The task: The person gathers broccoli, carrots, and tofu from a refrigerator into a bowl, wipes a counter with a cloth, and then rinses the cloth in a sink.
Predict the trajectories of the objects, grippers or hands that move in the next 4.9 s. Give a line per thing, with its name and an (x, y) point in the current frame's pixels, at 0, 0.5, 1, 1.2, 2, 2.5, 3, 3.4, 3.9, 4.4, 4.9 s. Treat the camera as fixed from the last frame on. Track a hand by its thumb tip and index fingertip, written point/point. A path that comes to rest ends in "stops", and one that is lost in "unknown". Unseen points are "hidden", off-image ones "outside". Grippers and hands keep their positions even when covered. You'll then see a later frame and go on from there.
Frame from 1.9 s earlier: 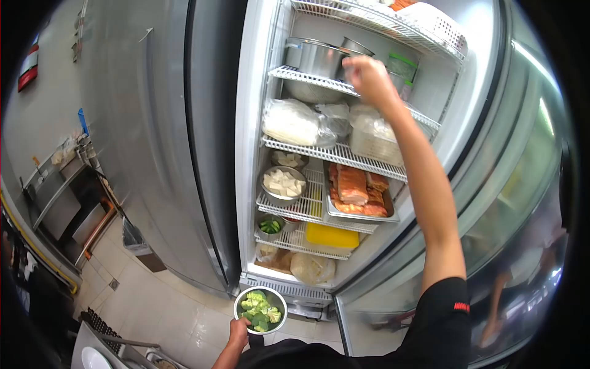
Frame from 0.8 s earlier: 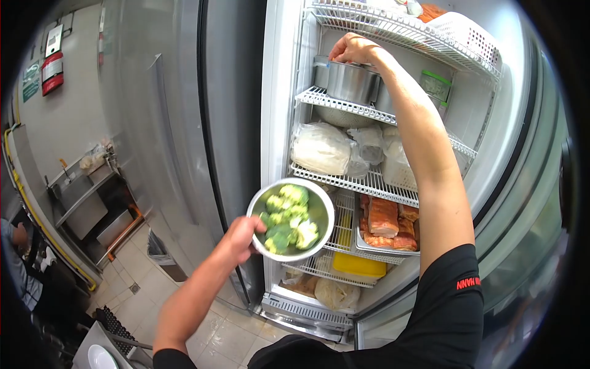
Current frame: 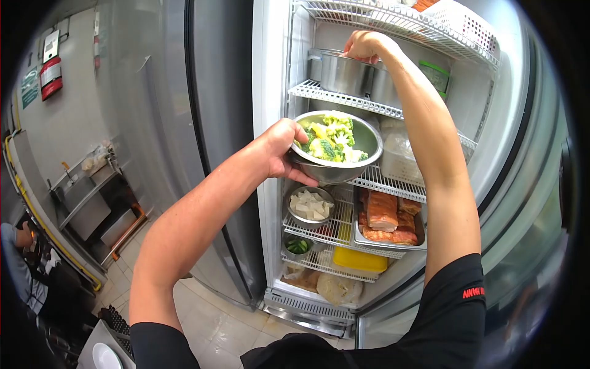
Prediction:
steel bowl of broccoli: (335, 146) (329, 148) (339, 141) (337, 151) (305, 184) (289, 238) (259, 269) (225, 277) (238, 265) (296, 276) (341, 332)
bunch of carrot slices: hidden (347, 40) (332, 71) (324, 88) (282, 178) (273, 236) (240, 271) (210, 279) (222, 267) (284, 275) (327, 329)
carrot slice: hidden hidden hidden hidden (356, 46) (293, 199) hidden hidden hidden hidden hidden
bunch of carrot slices: hidden hidden hidden hidden hidden hidden hidden hidden (345, 39) (311, 258) (352, 333)
left hand: (308, 135)/(318, 143) (303, 139)/(312, 145) (308, 129)/(318, 139) (304, 141)/(315, 149) (270, 181)/(284, 183) (264, 239)/(272, 236) (230, 276)/(240, 270) (203, 283)/(213, 278) (214, 271)/(224, 265) (276, 277)/(285, 274) (318, 332)/(320, 330)
right hand: (348, 53)/(346, 50) (351, 36)/(348, 34) (351, 49)/(352, 46) (361, 53)/(362, 56) (357, 34)/(357, 34) (313, 180)/(301, 174) (359, 45)/(357, 46) (347, 50)/(344, 49) (350, 28)/(351, 31) (318, 243)/(315, 238) (367, 344)/(371, 336)

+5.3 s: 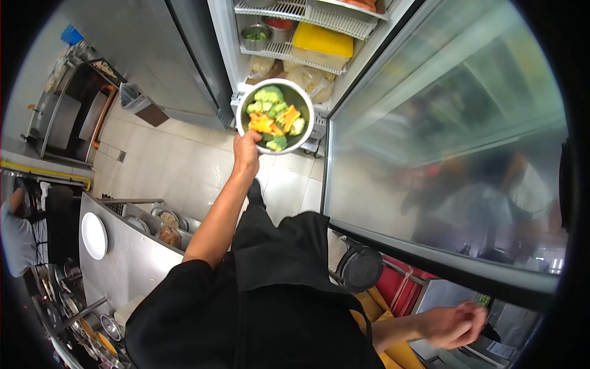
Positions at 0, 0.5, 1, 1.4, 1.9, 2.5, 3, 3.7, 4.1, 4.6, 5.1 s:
steel bowl of broccoli: (275, 116) (263, 123) (255, 131) (169, 228) (123, 270) stops
small steel bowl: hidden hidden hidden (263, 111) (293, 110) (245, 84) (266, 42) (276, 16) (285, 0) (272, 8) (272, 13)
bunch of carrot slices: (262, 124) (254, 129) (249, 135) (177, 229) hidden hidden hidden hidden hidden hidden hidden
bunch of carrot slices: (289, 117) (277, 121) (268, 124) (167, 211) hidden hidden hidden hidden hidden hidden hidden
handful of white tofu pieces: hidden hidden hidden hidden hidden hidden hidden hidden outside (269, 10) (267, 16)
left hand: (257, 133)/(260, 127) (250, 134)/(253, 129) (245, 140)/(247, 132) (182, 226)/(174, 225) (128, 248)/(129, 254) (218, 86)/(232, 76) (242, 42)/(251, 40) (254, 12)/(265, 14) outside (249, 5)/(263, 4) (252, 10)/(264, 10)
right hand: (465, 313)/(473, 304) (469, 207)/(487, 218) (273, 111)/(270, 116) (275, 109)/(271, 109) (305, 107)/(303, 108) (290, 7)/(291, 5) outside outside outside outside outside

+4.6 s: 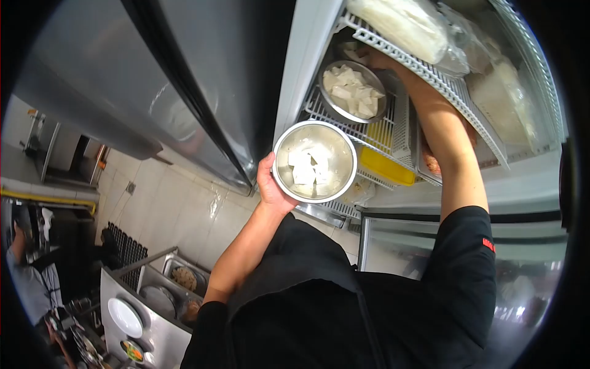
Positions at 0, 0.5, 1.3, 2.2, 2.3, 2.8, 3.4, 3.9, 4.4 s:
small steel bowl: (314, 161) (310, 173) (307, 245) (219, 261) (201, 269) (203, 342) outside outside outside
glass refrigerator door: (521, 272) (521, 272) (521, 272) outside outside (346, 246) (307, 308) stops
handful of white tofu pieces: (307, 168) (299, 180) (301, 248) (219, 268) (202, 276) (207, 342) outside outside outside
left hand: (270, 150)/(299, 139) (273, 170)/(299, 157) (272, 249)/(301, 239) (171, 294)/(187, 274) (161, 305)/(172, 285) outside/(192, 365) outside outside outside

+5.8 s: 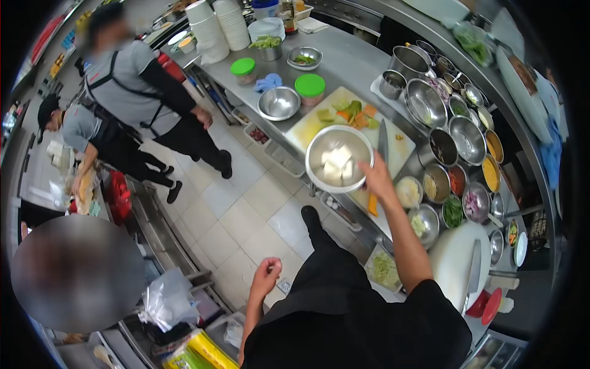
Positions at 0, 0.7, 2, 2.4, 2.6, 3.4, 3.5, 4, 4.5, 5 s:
small steel bowl: (339, 159) (332, 72) (332, 72) (332, 72) (332, 72) (332, 72) (332, 72) (332, 72) (314, 55) (328, 58)
blue cloth: (268, 83) (268, 83) (353, 43) (353, 68) (358, 72) (335, 66) (315, 63) (309, 51) (367, 96) (312, 71)
large empty steel bowl: (278, 103) (278, 103) (275, 89) stops
steel bowl of greens and chili: (304, 58) (304, 58) (304, 58) (304, 58) (304, 58) (300, 26) (300, 23) (307, 40) stops
handful of white tofu pieces: (336, 164) (333, 74) (333, 74) (333, 74) (333, 74) (333, 74) (332, 73) (324, 65) (316, 56) (323, 59)
left hand: (279, 262)/(278, 260) (261, 137)/(257, 138) (260, 88)/(258, 88) (269, 58)/(264, 55) (289, 52)/(280, 52) (290, 30)/(293, 35) (292, 27)/(295, 32) (307, 47)/(307, 55) (307, 51)/(307, 50) (325, 49)/(326, 51)
right hand: (359, 161)/(361, 150) (302, 67)/(307, 64) (354, 45)/(358, 46) (361, 68)/(353, 64) (360, 78)/(363, 74) (331, 57)/(333, 55) (318, 61)/(318, 57) (323, 53)/(317, 46) (359, 91)/(369, 90) (306, 75)/(301, 69)

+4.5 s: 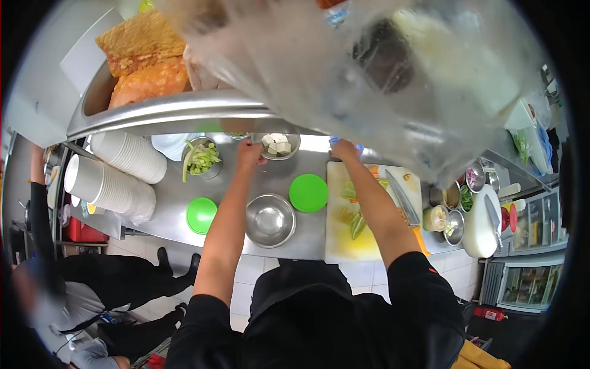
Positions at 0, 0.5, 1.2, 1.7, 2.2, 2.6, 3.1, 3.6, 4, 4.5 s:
small steel bowl: (276, 145) (285, 132) (288, 127) (288, 127) (288, 127) (288, 127) (288, 127) (288, 127) (288, 127) hidden
blue cloth: (343, 144) (279, 162) (263, 181) (298, 247) (351, 328) outside (372, 360) (391, 346) (426, 337) (518, 244)
large empty steel bowl: (269, 220) (269, 220) (254, 233) (270, 191) (270, 187) (270, 187) (278, 183) (479, 196) (493, 182) (493, 182)
handful of white tofu pieces: (276, 144) (282, 138) (290, 130) (290, 130) (290, 130) (290, 130) (290, 130) hidden hidden hidden
left hand: (262, 144)/(259, 142) (276, 124)/(276, 124) (238, 247)/(229, 236) (262, 207)/(257, 205) (271, 285)/(268, 286) (283, 252)/(272, 237) (283, 203)/(277, 198) (484, 209)/(480, 208) (504, 197)/(500, 195) (507, 255)/(506, 253)
right hand: (332, 143)/(338, 134) (276, 172)/(262, 166) (265, 195)/(254, 184) (298, 252)/(287, 248) (351, 326)/(353, 324) (343, 367)/(350, 362) (368, 363)/(370, 362) (389, 349)/(388, 349) (429, 335)/(430, 337) (514, 248)/(517, 245)

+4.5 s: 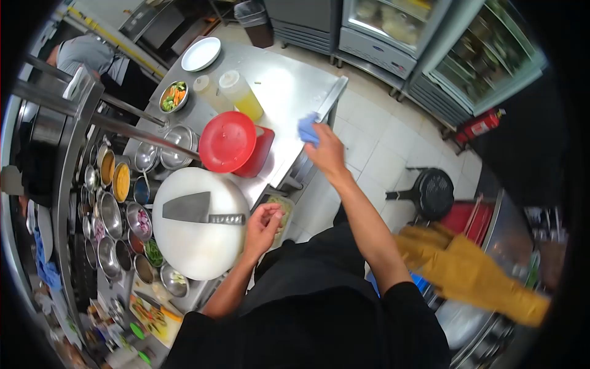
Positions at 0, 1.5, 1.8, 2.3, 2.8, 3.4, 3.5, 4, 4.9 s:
blue cloth: (309, 128) (252, 33) (263, 77) (330, 80) (301, 85) (255, 95) (240, 101) (217, 73) (228, 55)
squeeze bottle of yellow oil: (241, 95) (245, 91) (283, 87) (288, 108) (275, 106) stops
pale translucent squeeze bottle: (209, 93) (209, 93) (209, 93) (209, 93) (209, 93) (194, 91) (202, 82) (257, 82) (249, 72)
left hand: (276, 210)/(276, 203) (248, 77)/(232, 92) (280, 75)/(264, 89) (288, 90)/(276, 111) (293, 82)/(285, 104) (195, 77)/(185, 92) (200, 69)/(191, 83) (254, 76)/(251, 92) (209, 61)/(207, 67)
right hand: (313, 142)/(315, 128) (249, 33)/(247, 33) (266, 72)/(259, 75) (324, 70)/(326, 74) (324, 85)/(318, 92) (274, 90)/(270, 100) (250, 96)/(244, 105) (226, 73)/(213, 73) (230, 50)/(224, 56)

